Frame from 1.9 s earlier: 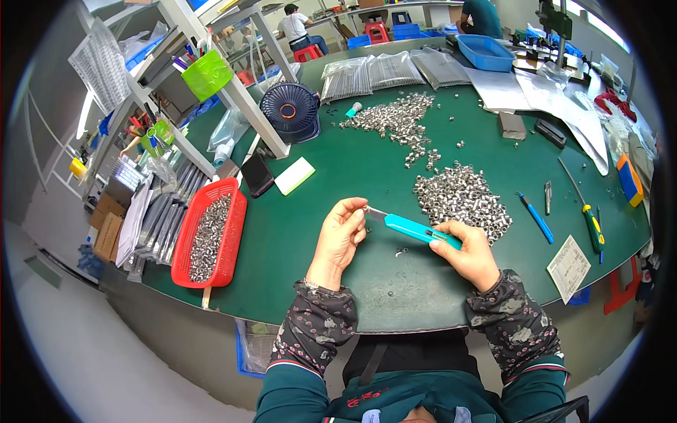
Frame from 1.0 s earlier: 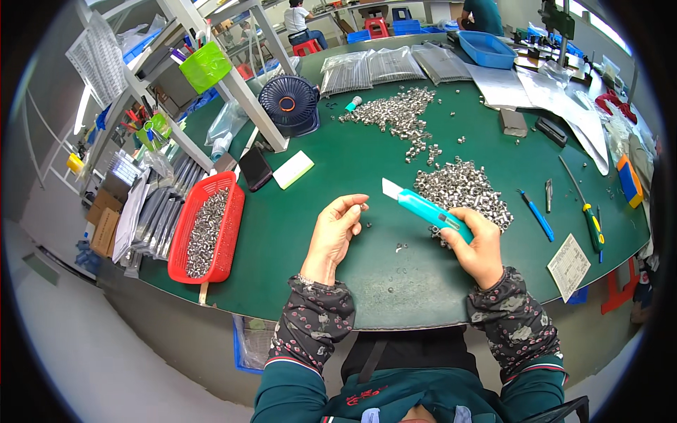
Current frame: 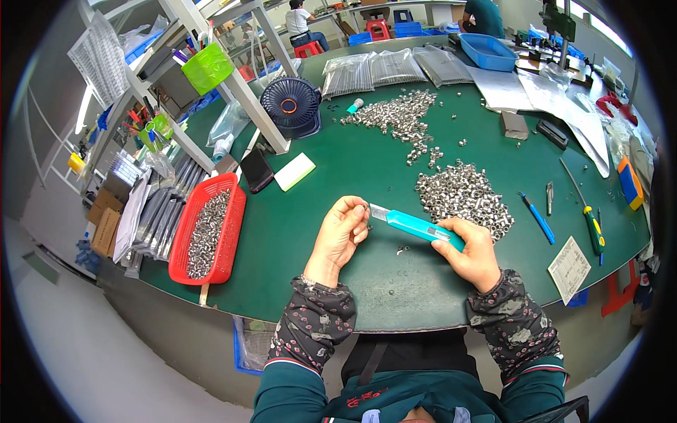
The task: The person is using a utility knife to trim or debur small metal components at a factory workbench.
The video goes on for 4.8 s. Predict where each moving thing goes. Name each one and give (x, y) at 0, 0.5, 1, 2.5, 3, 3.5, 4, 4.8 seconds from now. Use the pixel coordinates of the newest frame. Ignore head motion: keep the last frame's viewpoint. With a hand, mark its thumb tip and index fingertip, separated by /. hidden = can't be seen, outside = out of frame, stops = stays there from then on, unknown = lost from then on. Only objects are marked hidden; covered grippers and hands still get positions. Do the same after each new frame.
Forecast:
turquoise utility knife: (419, 227) (417, 232) (450, 194) (418, 230) (416, 231) (415, 233) (421, 220) (416, 227)
left hand: (359, 207)/(363, 203) (361, 210)/(365, 207) (401, 214)/(400, 215) (356, 204)/(365, 201) (358, 205)/(369, 203) (356, 202)/(371, 209) (352, 202)/(364, 214) (354, 204)/(362, 200)
right hand: (435, 244)/(440, 229) (433, 250)/(437, 235) (459, 220)/(466, 205) (433, 246)/(437, 232) (433, 247)/(437, 233) (431, 250)/(435, 235) (436, 241)/(444, 224) (432, 246)/(438, 230)

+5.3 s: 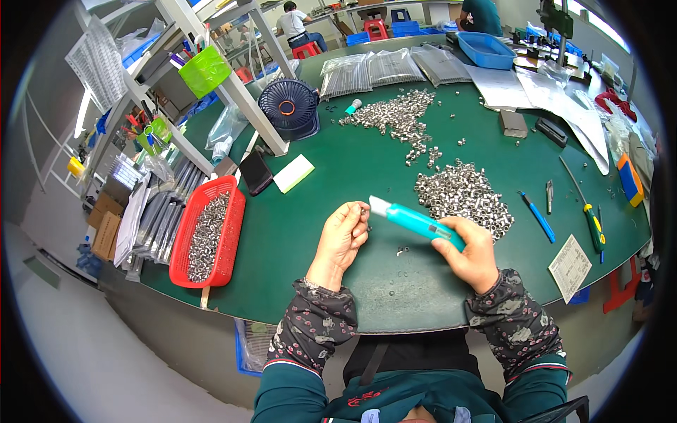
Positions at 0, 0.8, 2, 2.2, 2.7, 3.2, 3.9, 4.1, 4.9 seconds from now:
turquoise utility knife: (419, 222) (415, 230) (413, 233) (413, 234) (413, 233) (412, 234) (413, 237) (415, 235) (415, 231)
small metal component: (363, 209) (362, 209) (365, 212) (364, 214) (365, 215) (364, 218) (366, 228) (369, 230) (367, 213)
left hand: (356, 206)/(364, 207) (354, 204)/(367, 206) (357, 204)/(368, 207) (357, 204)/(368, 211) (359, 202)/(368, 216) (359, 202)/(365, 220) (369, 214)/(361, 231) (371, 216)/(363, 232) (363, 208)/(366, 206)
right hand: (435, 243)/(442, 226) (431, 248)/(436, 232) (429, 248)/(432, 237) (430, 249)/(432, 240) (431, 248)/(436, 234) (431, 249)/(437, 233) (437, 248)/(443, 232) (443, 246)/(447, 229) (432, 246)/(435, 235)

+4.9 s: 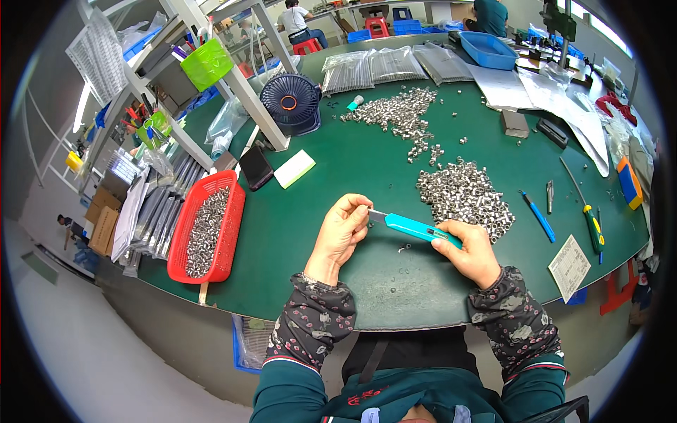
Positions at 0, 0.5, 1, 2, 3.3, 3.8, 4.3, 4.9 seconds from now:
turquoise utility knife: (417, 228) (431, 218) (481, 239) (477, 200) (418, 225) stops
small metal component: (368, 209) (345, 199) hidden hidden hidden hidden hidden hidden
small metal component: hidden hidden hidden (355, 196) (372, 211) (373, 213) (370, 215) (373, 222)
left hand: (365, 205)/(368, 202) (338, 194)/(345, 199) (391, 212)/(396, 200) (349, 196)/(348, 192) (367, 203)/(372, 207) (368, 202)/(373, 211) (365, 199)/(370, 217) (372, 206)/(371, 223)
right hand: (434, 244)/(436, 233) (458, 242)/(465, 223) (488, 266)/(501, 248) (480, 228)/(485, 218) (430, 239)/(433, 222) (434, 238)/(433, 214) (434, 240)/(432, 215) (439, 234)/(435, 208)

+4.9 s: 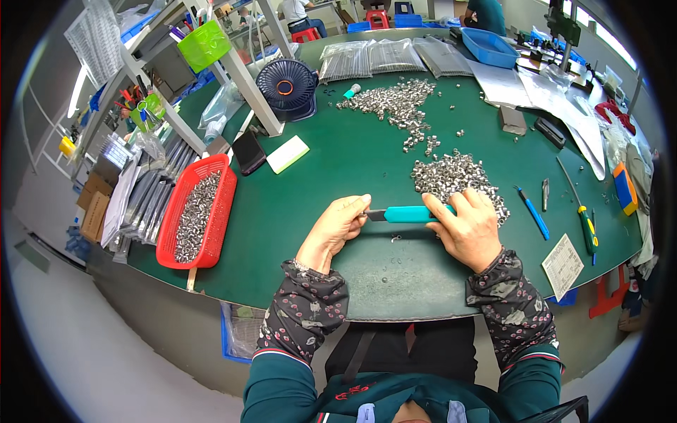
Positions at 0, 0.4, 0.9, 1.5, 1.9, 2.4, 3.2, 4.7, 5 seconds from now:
turquoise utility knife: (413, 214) (414, 211) (414, 214) (422, 194) (421, 199) (411, 213) stops
small metal component: (366, 210) (365, 195) (367, 198) (364, 191) (362, 189) (363, 194) (361, 193) (365, 196) (365, 198)
left hand: (366, 194)/(364, 212) (357, 188)/(362, 189) (363, 193)/(368, 192) (356, 189)/(364, 190) (356, 189)/(362, 186) (358, 193)/(363, 190) (353, 188)/(361, 191) (359, 192)/(367, 192) (362, 194)/(368, 192)
right hand: (433, 226)/(430, 198) (429, 227)/(432, 207) (426, 229)/(429, 213) (444, 214)/(445, 191) (442, 218)/(443, 194) (428, 229)/(433, 214) (428, 226)/(432, 214) (431, 227)/(433, 213) (430, 228)/(429, 219)

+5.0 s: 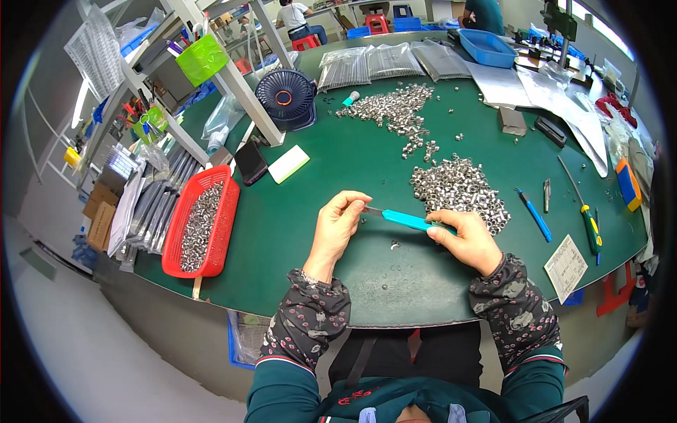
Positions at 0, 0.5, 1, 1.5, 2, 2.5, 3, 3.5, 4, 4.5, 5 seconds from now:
turquoise utility knife: (411, 221) (432, 185) (429, 187) (425, 199) (417, 211) (416, 215) (419, 205) (417, 211) stops
left hand: (360, 201)/(367, 199) (352, 194)/(359, 203) (424, 230)/(422, 224) (363, 196)/(366, 196) (359, 192)/(368, 191) (361, 193)/(372, 194) (358, 190)/(371, 194) (360, 193)/(365, 189) (366, 195)/(372, 190) (360, 191)/(365, 189) (364, 195)/(370, 193)
right hand: (429, 233)/(428, 224) (447, 206)/(456, 187) (445, 208)/(455, 185) (442, 216)/(448, 197) (435, 225)/(438, 207) (433, 228)/(436, 215) (437, 222)/(444, 202) (434, 225)/(440, 208) (434, 227)/(435, 215) (434, 226)/(440, 209) (432, 228)/(438, 210)

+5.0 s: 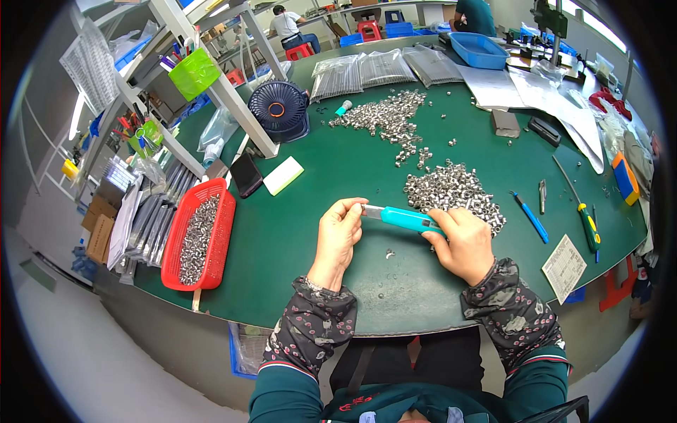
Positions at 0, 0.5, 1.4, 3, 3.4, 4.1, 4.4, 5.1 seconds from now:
turquoise utility knife: (408, 219) (409, 221) (413, 212) (433, 192) (437, 185) (431, 191) (418, 212) (420, 207)
small metal component: hidden hidden hidden hidden hidden (388, 208) (362, 199) (361, 198)
left hand: (358, 205)/(365, 202) (355, 203)/(362, 199) (354, 202)/(360, 201) (358, 205)/(360, 198) (387, 214)/(388, 214) (381, 206)/(383, 205) (353, 199)/(359, 194) (355, 196)/(364, 193)
right hand: (427, 236)/(433, 217) (429, 235)/(433, 217) (431, 230)/(436, 211) (449, 214)/(454, 194) (452, 208)/(458, 189) (447, 213)/(454, 193) (435, 229)/(438, 210) (436, 224)/(440, 206)

